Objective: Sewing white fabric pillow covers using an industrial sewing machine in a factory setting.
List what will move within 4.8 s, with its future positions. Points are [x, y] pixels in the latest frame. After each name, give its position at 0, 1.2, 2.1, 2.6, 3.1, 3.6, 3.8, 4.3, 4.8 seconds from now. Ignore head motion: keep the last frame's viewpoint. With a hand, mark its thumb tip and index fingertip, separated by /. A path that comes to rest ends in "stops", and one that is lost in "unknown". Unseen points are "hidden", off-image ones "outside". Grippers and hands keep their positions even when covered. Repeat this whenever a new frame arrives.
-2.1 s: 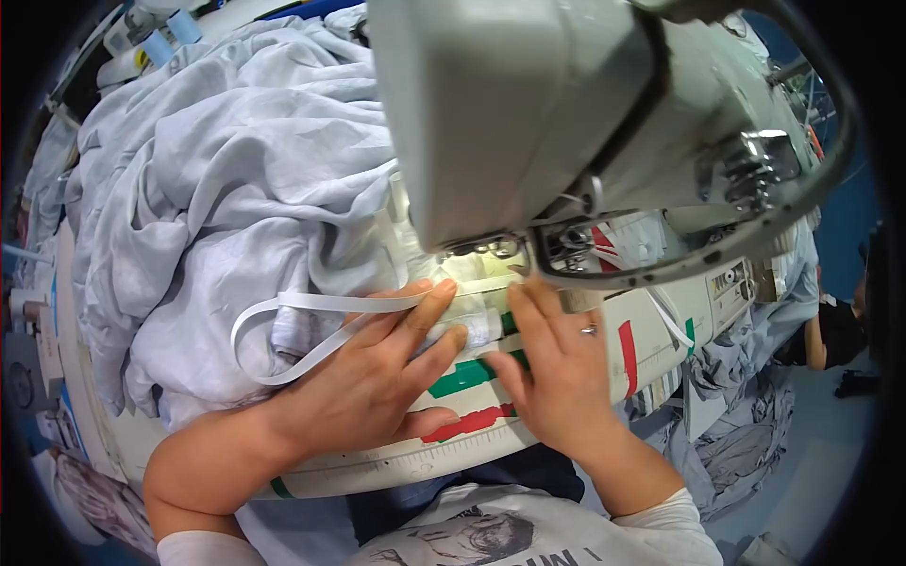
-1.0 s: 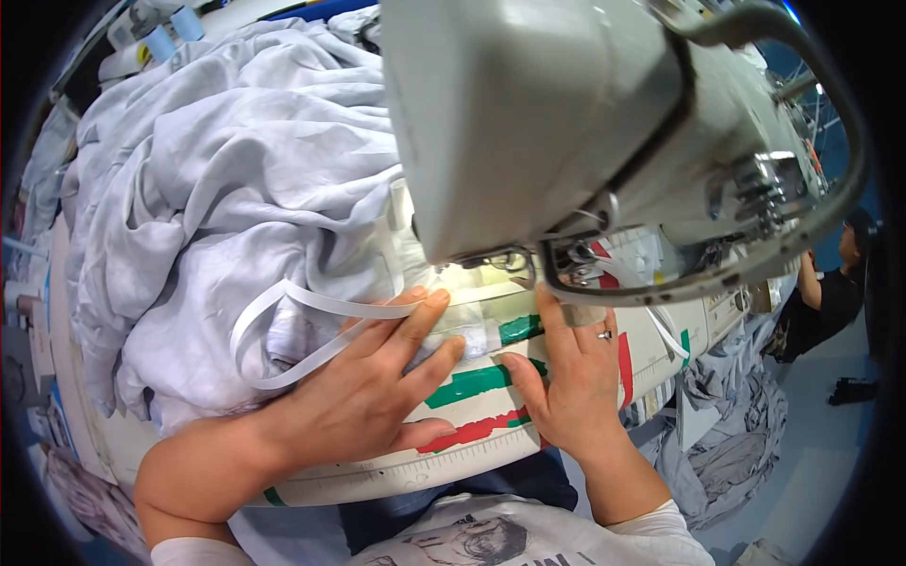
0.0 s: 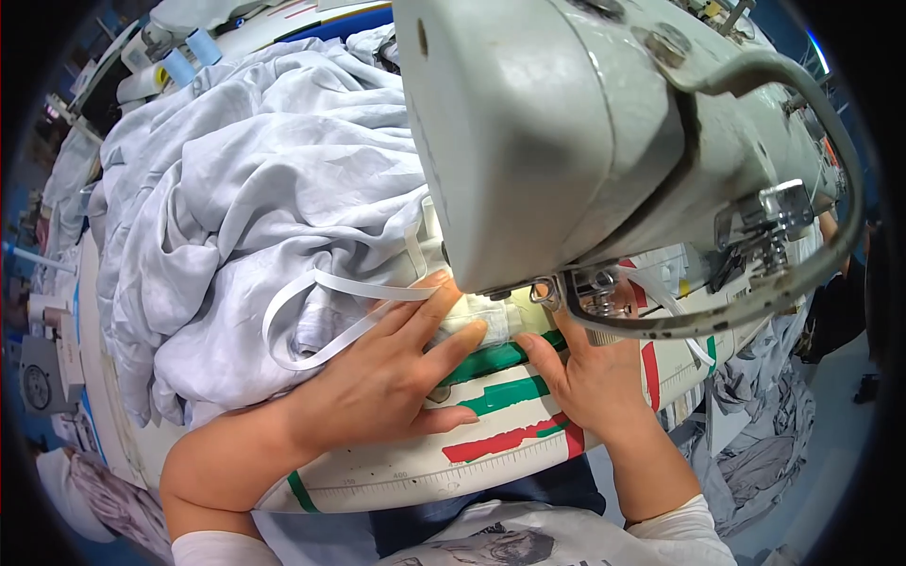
pale grey-white fabric cover: [262, 233] [261, 229] [261, 226] [256, 228] [256, 234] [235, 253] [226, 255] [206, 290] [239, 293]
white ribbon tie: [319, 279] [317, 257] [315, 255] [313, 249] [317, 248] [383, 234] [406, 229] [376, 253] [371, 529]
left hand: [461, 418]/[475, 332] [454, 394]/[469, 306] [450, 391]/[469, 301] [450, 386]/[468, 296] [451, 385]/[468, 293] [397, 242]/[417, 210] [353, 241]/[347, 244] [299, 285]/[304, 263] outside
right hand: [524, 346]/[540, 292] [594, 274]/[594, 280] [572, 300]/[570, 284] [563, 306]/[564, 286] [558, 294]/[557, 284] [557, 328]/[561, 323] [547, 353]/[556, 347] [471, 445]/[471, 442] [440, 508]/[424, 509]

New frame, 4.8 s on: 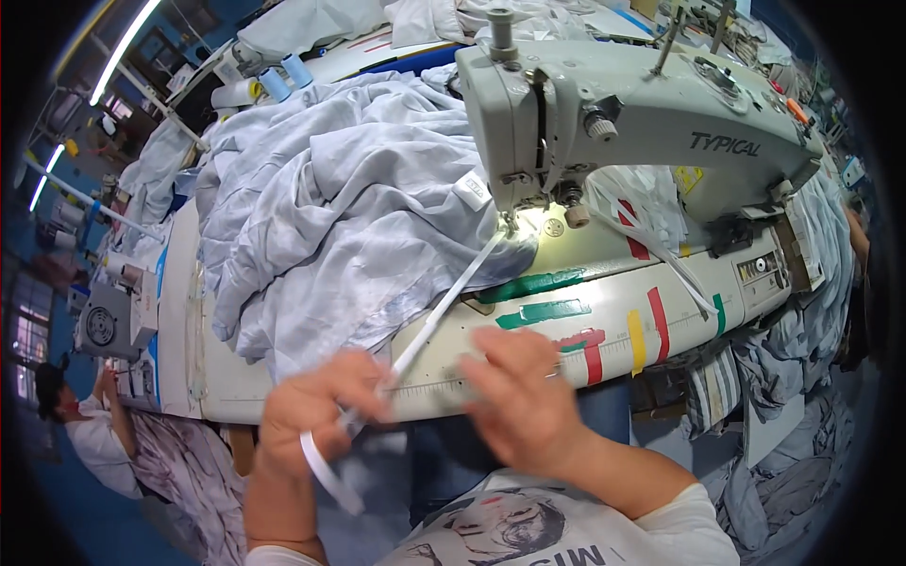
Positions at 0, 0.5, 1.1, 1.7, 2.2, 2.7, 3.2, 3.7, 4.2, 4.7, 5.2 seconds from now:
pale grey-white fabric cover: [340, 226] [340, 226] [340, 226] [382, 295] [380, 280] [390, 277] [399, 256] [401, 277] [401, 300] [396, 268] [403, 234]
white ribbon tie: [432, 318] [483, 265] [483, 265] [483, 265] [483, 265] [483, 265] [498, 252] [443, 225] [444, 239] stops
left hand: [353, 447]/[345, 445] [423, 438]/[434, 425] [394, 320]/[388, 277] [440, 546]/[442, 532] [300, 324]/[297, 293] [516, 352]/[529, 300] [521, 366]/[536, 305] [419, 330]/[427, 294] [508, 365]/[525, 331] [513, 367]/[532, 312] [516, 344]/[527, 295]
right hand: [479, 403]/[467, 364] [479, 484]/[507, 480] [529, 460]/[550, 458] [501, 429]/[486, 420] [536, 458]/[518, 451] [574, 483]/[561, 468] [595, 464]/[581, 458] [567, 451]/[551, 438] [568, 467]/[554, 459] [580, 463]/[565, 449] [579, 410]/[560, 392]

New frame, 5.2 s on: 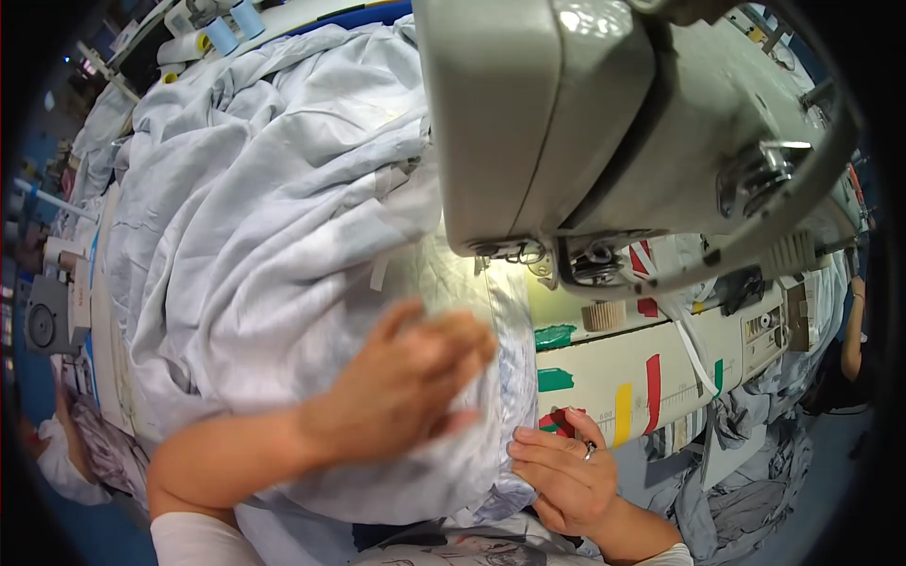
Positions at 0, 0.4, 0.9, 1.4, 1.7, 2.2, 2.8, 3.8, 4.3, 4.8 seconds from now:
pale grey-white fabric cover: [311, 269] [290, 256] [281, 256] [247, 257] [289, 270] [278, 277] [297, 295] [297, 301] [248, 262] [248, 196]
left hand: [468, 412]/[489, 351] [441, 346]/[475, 289] [402, 277]/[424, 241] [484, 104]/[480, 70] [389, 369]/[407, 308] [482, 337]/[511, 322] [476, 346]/[507, 329] [476, 336]/[513, 327] [475, 341]/[500, 321] [466, 358]/[501, 342]
right hand: [537, 487]/[518, 467] [531, 432]/[507, 409] [515, 387]/[490, 371] [507, 422]/[472, 408] [523, 440]/[490, 427] [499, 464]/[490, 455] [513, 430]/[518, 408] [537, 383]/[529, 363] [535, 389]/[520, 363] [510, 391]/[491, 358]

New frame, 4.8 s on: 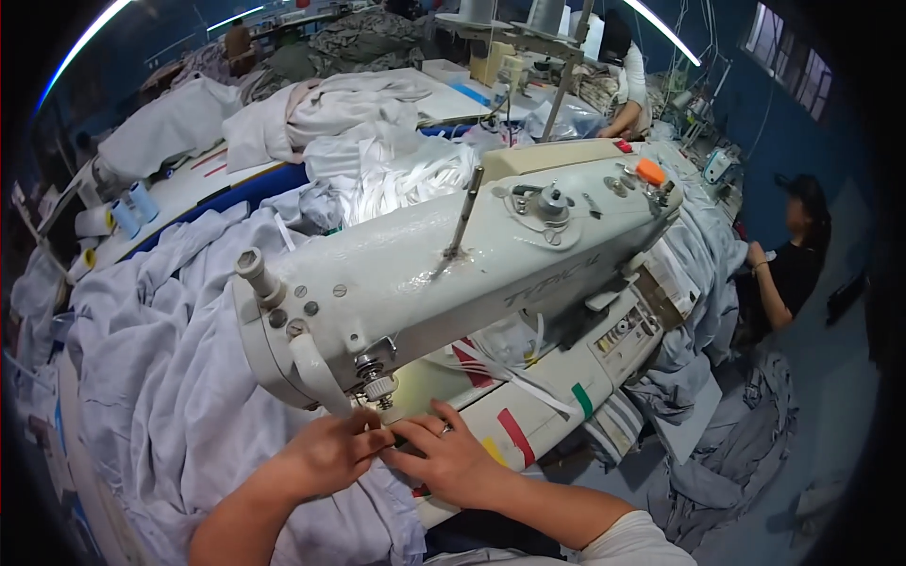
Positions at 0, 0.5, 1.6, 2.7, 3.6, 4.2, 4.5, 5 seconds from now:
pale grey-white fabric cover: [198, 382] [188, 375] [190, 374] [190, 396] [210, 401] [219, 428] [222, 422] [229, 433]
left hand: [372, 457]/[390, 440] [369, 451]/[393, 435] [379, 452]/[385, 440] [391, 449]/[393, 436] [370, 446]/[373, 440] [368, 444]/[368, 439] [372, 444]/[372, 438] [379, 482]/[387, 466]
right hand: [413, 470]/[388, 452] [425, 460]/[399, 445] [426, 459]/[401, 446] [433, 450]/[414, 438] [431, 450]/[412, 432] [420, 443]/[396, 426] [421, 473]/[407, 461] [424, 480]/[406, 468]

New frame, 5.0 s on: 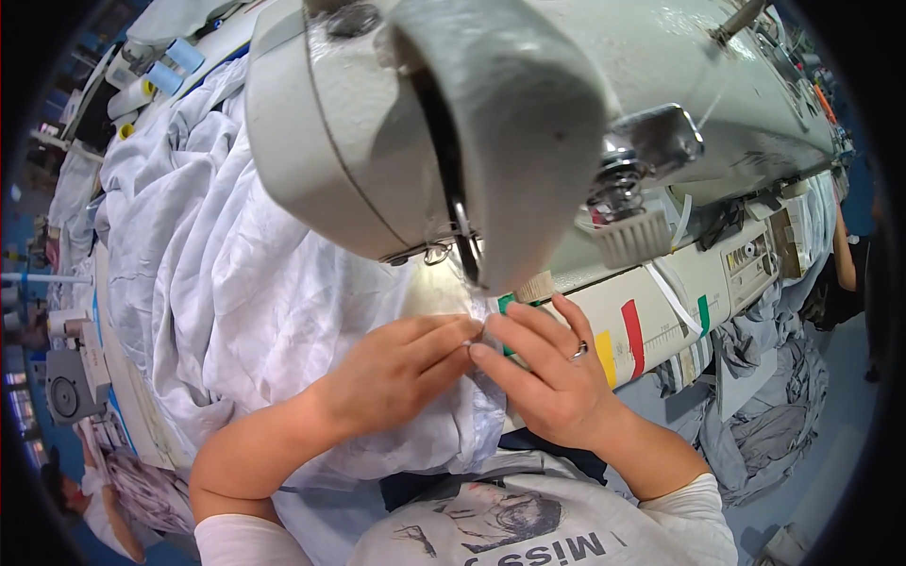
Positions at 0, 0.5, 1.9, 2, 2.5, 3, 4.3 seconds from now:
pale grey-white fabric cover: [262, 297] [261, 296] [276, 267] [270, 262] [240, 250] [250, 227] [250, 296]
left hand: [453, 368]/[470, 349] [443, 340]/[439, 328] [433, 348]/[454, 302] [426, 330]/[446, 286] [395, 67]/[378, 44] [422, 29]/[410, 8] [431, 350]/[427, 344]
right hand: [511, 373]/[494, 356] [486, 404]/[469, 395] [513, 436]/[494, 424] [509, 424]/[488, 412] [521, 407]/[496, 403] [521, 409]/[503, 406] [501, 407]/[482, 388]

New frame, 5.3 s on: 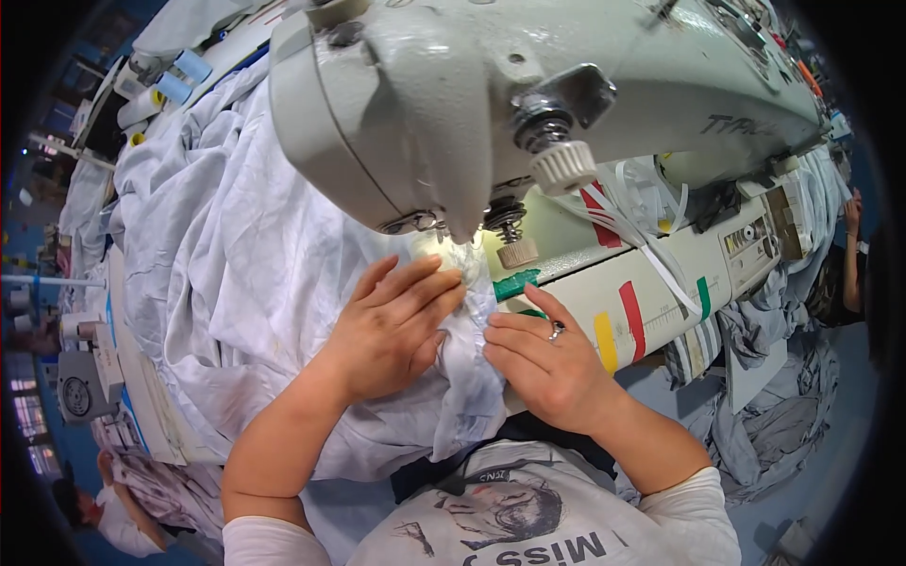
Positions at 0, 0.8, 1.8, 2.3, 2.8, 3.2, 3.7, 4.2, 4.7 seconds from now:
pale grey-white fabric cover: [262, 276] [277, 252] [256, 219] [277, 257] [274, 283] [253, 272] [239, 253] [244, 258] [242, 235]
white ribbon tie: hidden hidden hidden hidden hidden [598, 206] [529, 228] [471, 239] [465, 249]
left hand: [428, 329]/[454, 291] [433, 325]/[450, 273] [434, 73]/[414, 43] [371, 86]/[369, 72] [507, 322]/[465, 266] [404, 235]/[397, 223] [421, 273]/[433, 252] [426, 291]/[442, 256] [417, 295]/[433, 265]
right hand: [507, 365]/[494, 352] [510, 353]/[492, 335] [527, 353]/[506, 343] [530, 347]/[500, 331] [503, 125]/[501, 102] [497, 110]/[486, 108] [573, 178]/[584, 161] [509, 268]/[480, 258] [514, 276]/[493, 262]

